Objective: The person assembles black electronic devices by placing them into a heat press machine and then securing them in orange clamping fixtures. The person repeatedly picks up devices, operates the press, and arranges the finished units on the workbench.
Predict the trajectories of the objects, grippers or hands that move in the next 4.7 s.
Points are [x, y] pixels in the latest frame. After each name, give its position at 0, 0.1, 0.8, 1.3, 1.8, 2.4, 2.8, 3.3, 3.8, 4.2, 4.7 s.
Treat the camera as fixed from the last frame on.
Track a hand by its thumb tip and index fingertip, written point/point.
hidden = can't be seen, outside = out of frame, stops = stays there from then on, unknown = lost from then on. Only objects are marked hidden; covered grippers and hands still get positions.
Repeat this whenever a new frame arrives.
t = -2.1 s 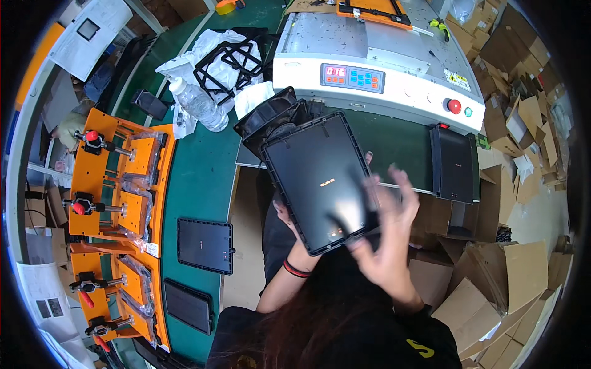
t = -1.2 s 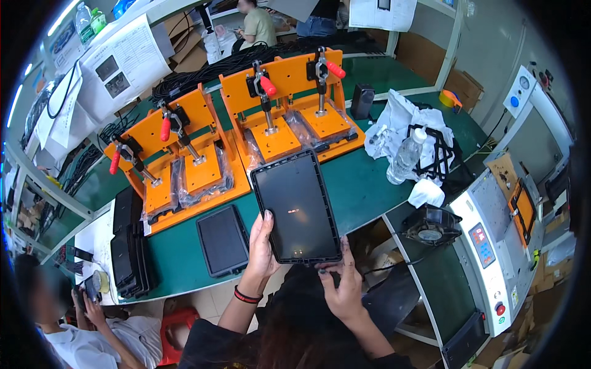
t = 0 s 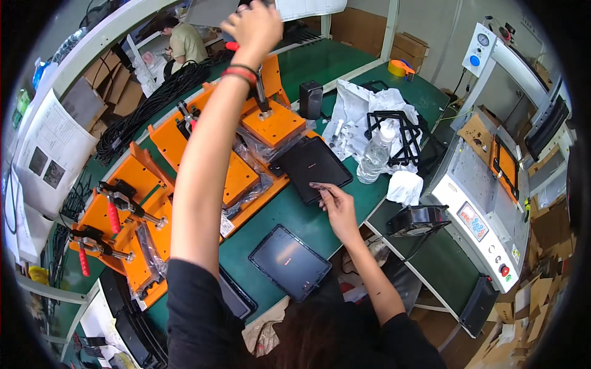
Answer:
black tablet back shell: [315, 170] [332, 174] [367, 234] [375, 222] [296, 157] [304, 162] [304, 162] hidden hidden hidden hidden
black tablet back shell: [284, 162] [284, 162] [305, 151] [311, 207] [323, 222] [328, 223] [329, 223] [333, 229] [337, 228] [344, 229] [297, 268]
red-handled toggle clamp: [235, 45] [248, 49] [248, 49] [248, 49] [248, 49] [248, 49] [256, 39] [281, 82] stops
left hand: [280, 13]/[262, 10] [306, 44]/[297, 38] [292, 157]/[290, 156] [336, 235]/[339, 225] [339, 259]/[339, 238] [211, 1]/outside [202, 18]/[235, 19] [332, 106]/[332, 89] [323, 178]/[298, 168] [308, 160]/[308, 171] [239, 234]/[256, 228]
right hand: [324, 191]/[316, 185] [333, 196]/[326, 189] [354, 261]/[347, 252] [364, 245]/[353, 237] [293, 162]/[286, 161] [335, 201]/[331, 190] [338, 225]/[332, 216] [347, 233]/[357, 223] [348, 229]/[344, 236] [357, 235]/[353, 240] [329, 267]/[321, 253]

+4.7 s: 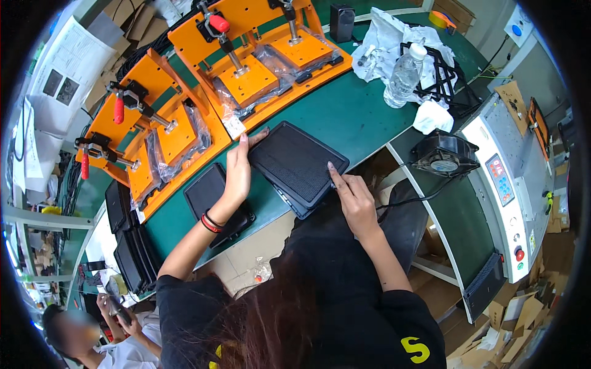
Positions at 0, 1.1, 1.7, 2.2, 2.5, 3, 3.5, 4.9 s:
black tablet back shell: [297, 162] [297, 163] [293, 150] [285, 152] hidden hidden hidden [317, 162]
black tablet back shell: [300, 204] [293, 203] [292, 188] hidden hidden hidden hidden hidden
left hand: [245, 134]/[265, 134] [271, 137]/[269, 132] [262, 125]/[261, 119] [260, 130]/[253, 116] [399, 144]/[406, 136] [466, 251]/[473, 251] [463, 240]/[472, 236] [491, 239]/[491, 242]
right hand: [340, 186]/[331, 164] [290, 214]/[304, 175] [292, 192]/[321, 144] [280, 193]/[314, 148] [391, 219]/[409, 194] outside outside [442, 305]/[445, 286]

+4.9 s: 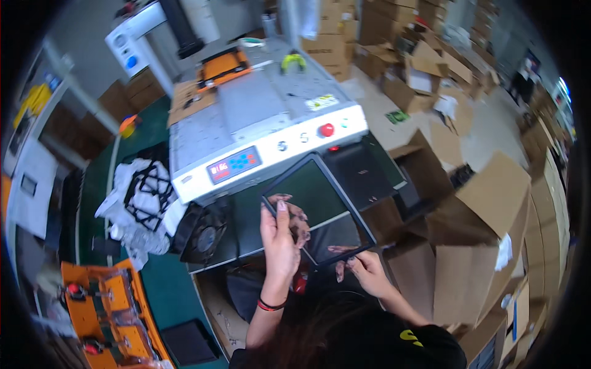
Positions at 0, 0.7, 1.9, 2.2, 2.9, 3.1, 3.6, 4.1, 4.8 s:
black rectangular plastic frame: [319, 211] [338, 169] [381, 165] [374, 186] [390, 179] [389, 181] [394, 181] [273, 51] [227, 88]
black rectangular plastic frame: [223, 66] [223, 66] [228, 71] [221, 77] [223, 79] [222, 80] [224, 80] [230, 141] [210, 277]
left hand: [279, 203]/[287, 197] [259, 208]/[270, 206] [246, 73]/[195, 81] [228, 72]/[180, 81] [250, 71]/[196, 70] [249, 74]/[197, 71] [250, 73]/[203, 69] [231, 168]/[178, 125] [231, 325]/[166, 289]
right hand: [347, 261]/[330, 250] [342, 220]/[334, 208] [371, 217]/[365, 203] [379, 229]/[373, 217] [390, 226]/[384, 213] [388, 229]/[382, 215] [390, 231]/[386, 219] [295, 86]/[295, 79] [240, 99]/[241, 91]

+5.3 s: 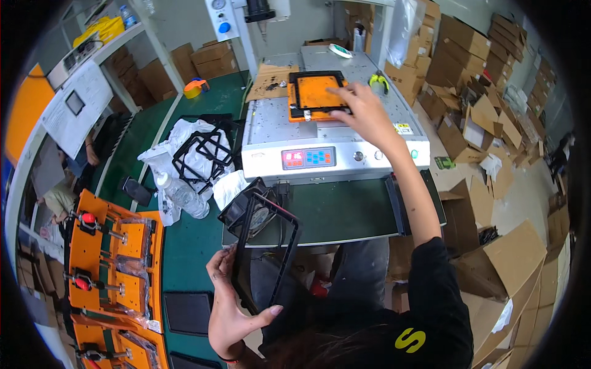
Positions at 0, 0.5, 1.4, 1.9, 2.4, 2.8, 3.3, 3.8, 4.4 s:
black rectangular plastic frame: [319, 92] [311, 81] stops
black rectangular plastic frame: [266, 255] [325, 252] [351, 265] [329, 265] [320, 243] [301, 241] [307, 242] [310, 242] [312, 245]
flat black back panel with logo: [397, 205] [397, 205] [397, 205] [405, 207] [418, 204] [325, 241] [314, 239] [309, 241] [312, 246]
left hand: [278, 306]/[220, 248] [324, 306]/[287, 238] [301, 269]/[378, 271] [326, 275]/[358, 257] [283, 264]/[344, 229] [283, 263]/[321, 238] [293, 269]/[327, 240] [290, 266]/[322, 236] [296, 248]/[296, 234]
right hand: [340, 108]/[339, 91] [409, 173]/[420, 150] [374, 220]/[324, 211] [398, 234]/[422, 212] [425, 227]/[441, 201] [341, 290]/[352, 242] [321, 285]/[334, 242] [316, 284]/[325, 244] [338, 249]/[337, 228]

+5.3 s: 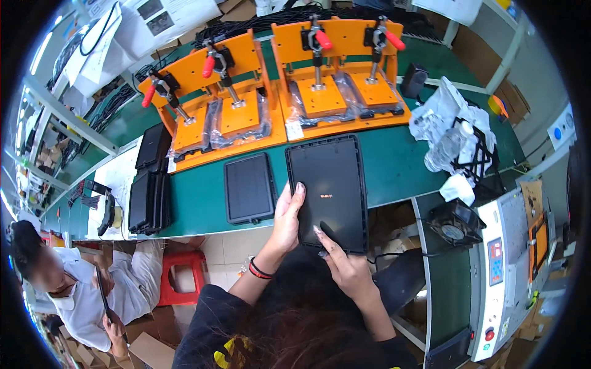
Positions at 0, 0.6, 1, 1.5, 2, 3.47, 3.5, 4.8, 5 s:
black rectangular plastic frame: [327, 195] [320, 173] [276, 150] [234, 140] [233, 143] hidden hidden hidden hidden
flat black back panel with logo: [327, 195] [318, 172] [275, 150] [234, 140] [233, 143] hidden hidden hidden hidden
black tablet back shell: hidden hidden hidden hidden [235, 132] [363, 154] [355, 154] [318, 164] [258, 163]
red-handled toggle clamp: [209, 66] [215, 19] [204, 26] [204, 26] [204, 26] [198, 38] [204, 67] stops
left hand: [295, 186]/[300, 166] [238, 7]/[219, 8] [193, 63]/[181, 54] [199, 122]/[208, 123] [206, 116]/[210, 114] [152, 12]/[183, 6] [152, 14]/[181, 6] [288, 119]/[298, 126] [200, 123]/[232, 120]
right hand: [326, 252]/[320, 230] [316, 219]/[309, 200] [272, 174]/[264, 169] [238, 136]/[237, 140] [237, 130]/[234, 131] [356, 209]/[352, 201] [355, 210]/[351, 201] [341, 205]/[342, 191] [294, 204]/[296, 189]

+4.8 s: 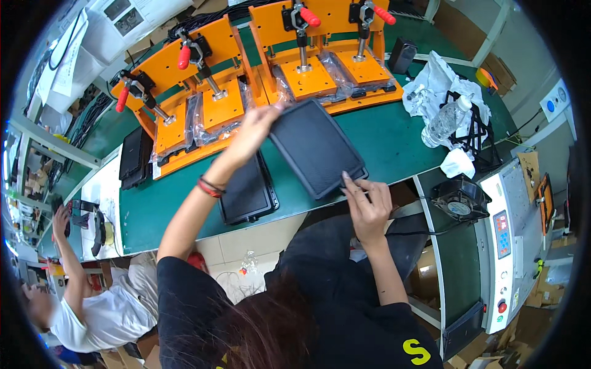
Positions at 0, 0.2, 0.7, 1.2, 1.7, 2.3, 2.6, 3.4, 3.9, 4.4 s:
black tablet back shell: [316, 149] [251, 154] [240, 178] [244, 182] hidden hidden hidden hidden hidden hidden
left hand: [279, 104]/[289, 110] [182, 117]/[217, 110] [211, 141]/[219, 139] [223, 156]/[223, 143] [449, 235]/[457, 232] [463, 272]/[466, 271] stops
right hand: [344, 190]/[345, 176] [295, 195]/[296, 179] [244, 223]/[253, 214] [246, 226]/[254, 223] [429, 289]/[445, 284] outside outside outside outside outside

